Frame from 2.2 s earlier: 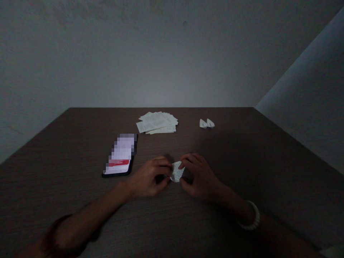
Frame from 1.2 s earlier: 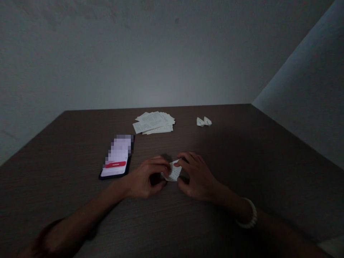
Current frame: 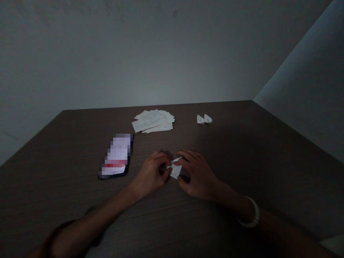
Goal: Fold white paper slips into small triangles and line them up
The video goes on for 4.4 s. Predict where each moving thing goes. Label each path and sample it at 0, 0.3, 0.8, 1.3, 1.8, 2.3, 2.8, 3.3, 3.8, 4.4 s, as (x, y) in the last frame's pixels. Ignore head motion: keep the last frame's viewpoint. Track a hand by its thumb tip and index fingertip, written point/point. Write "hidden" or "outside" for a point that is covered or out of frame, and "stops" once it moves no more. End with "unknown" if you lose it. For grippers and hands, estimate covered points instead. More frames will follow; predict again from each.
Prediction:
left hand: (170, 168)/(172, 168) (171, 168)/(174, 171) (169, 168)/(173, 173) (169, 169)/(173, 173) (169, 169)/(173, 174) (168, 169)/(172, 172) (168, 170)/(172, 171) (163, 175)/(172, 176) (162, 182)/(172, 182) (157, 174)/(159, 177)
right hand: (181, 178)/(174, 165) (181, 177)/(175, 165) (180, 178)/(174, 166) (182, 176)/(176, 168) (183, 187)/(175, 186) stops

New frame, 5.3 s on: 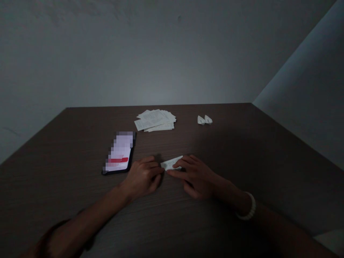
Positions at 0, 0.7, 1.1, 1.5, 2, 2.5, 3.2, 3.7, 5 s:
folded white paper slip: (172, 164) (172, 166) (173, 166) (173, 166) (174, 168) stops
left hand: (160, 172)/(163, 175) (160, 170)/(162, 174) (167, 171)/(163, 175) (170, 170)/(169, 162) (169, 169)/(172, 163) (168, 170)/(166, 170) (168, 170)/(173, 164) stops
right hand: (183, 183)/(168, 174) (186, 183)/(180, 182) (178, 169)/(177, 164) (177, 170)/(174, 161) (176, 171)/(178, 162) (179, 168)/(183, 166) (179, 167)/(177, 163) (179, 168)/(178, 164) (179, 168)/(182, 164)

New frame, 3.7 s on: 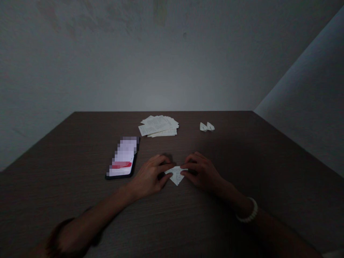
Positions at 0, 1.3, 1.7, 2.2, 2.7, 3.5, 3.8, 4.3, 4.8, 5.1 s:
left hand: (171, 174)/(177, 168) (171, 174)/(174, 168) (171, 175)/(174, 173) (172, 174)/(172, 176) (170, 175)/(171, 179) (166, 177)/(172, 179) (163, 180)/(172, 176) (163, 180)/(172, 175) (166, 174)/(165, 177) (165, 173)/(164, 177)
right hand: (182, 173)/(181, 169) (182, 173)/(185, 170) (184, 173)/(183, 169) (183, 172)/(183, 171) (185, 173)/(181, 175) (187, 175)/(176, 175) (187, 174)/(177, 174) (188, 175)/(184, 172) (187, 172)/(187, 171) (187, 170)/(187, 170)

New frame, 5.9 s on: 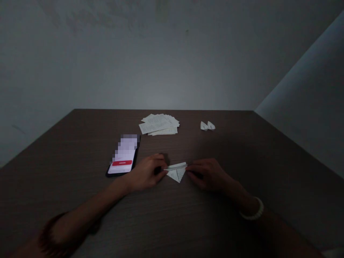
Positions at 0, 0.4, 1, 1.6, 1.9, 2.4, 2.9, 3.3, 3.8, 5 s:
left hand: (166, 171)/(165, 174) (166, 171)/(165, 175) (166, 172)/(166, 175) (164, 174)/(165, 180) (163, 175)/(166, 179) (168, 178)/(165, 181) (168, 176)/(176, 174) (167, 177)/(174, 176) (165, 176)/(169, 178) (167, 175)/(172, 170)
right hand: (190, 174)/(186, 173) (193, 165)/(192, 166) (188, 168)/(187, 168) (192, 170)/(187, 172) (191, 171)/(188, 170) (191, 170)/(189, 172) (186, 170)/(186, 169) (189, 172)/(179, 173) (191, 172)/(182, 173) (185, 174)/(183, 167)

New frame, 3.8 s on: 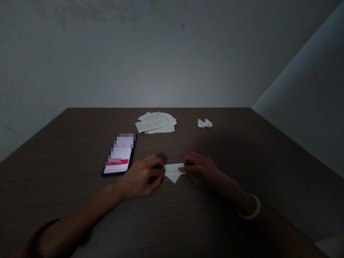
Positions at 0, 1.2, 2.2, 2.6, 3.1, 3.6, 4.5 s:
folded white paper slip: (174, 171) (172, 172) (172, 172) (173, 163) stops
left hand: (162, 176)/(166, 177) (164, 174)/(168, 169) (163, 175)/(172, 168) (162, 169)/(164, 168) (165, 173)/(165, 175) (167, 168)/(165, 172) (171, 166)/(165, 171)
right hand: (189, 170)/(179, 172) (182, 172)/(180, 166) (183, 165)/(180, 162) (184, 161)/(182, 161) (181, 172)/(177, 172) (179, 168)/(180, 168) (179, 166)/(182, 167)

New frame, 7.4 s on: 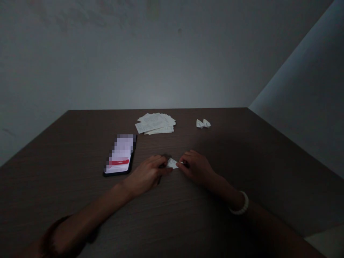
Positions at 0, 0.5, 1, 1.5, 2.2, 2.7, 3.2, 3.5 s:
left hand: (164, 172)/(174, 171) (170, 169)/(173, 167) stops
right hand: (178, 164)/(182, 165) (179, 165)/(181, 166) (179, 167)/(180, 168) (179, 166)/(181, 169) (182, 171)/(176, 172) (189, 169)/(187, 171) (181, 167)/(177, 165) (180, 165)/(180, 166)

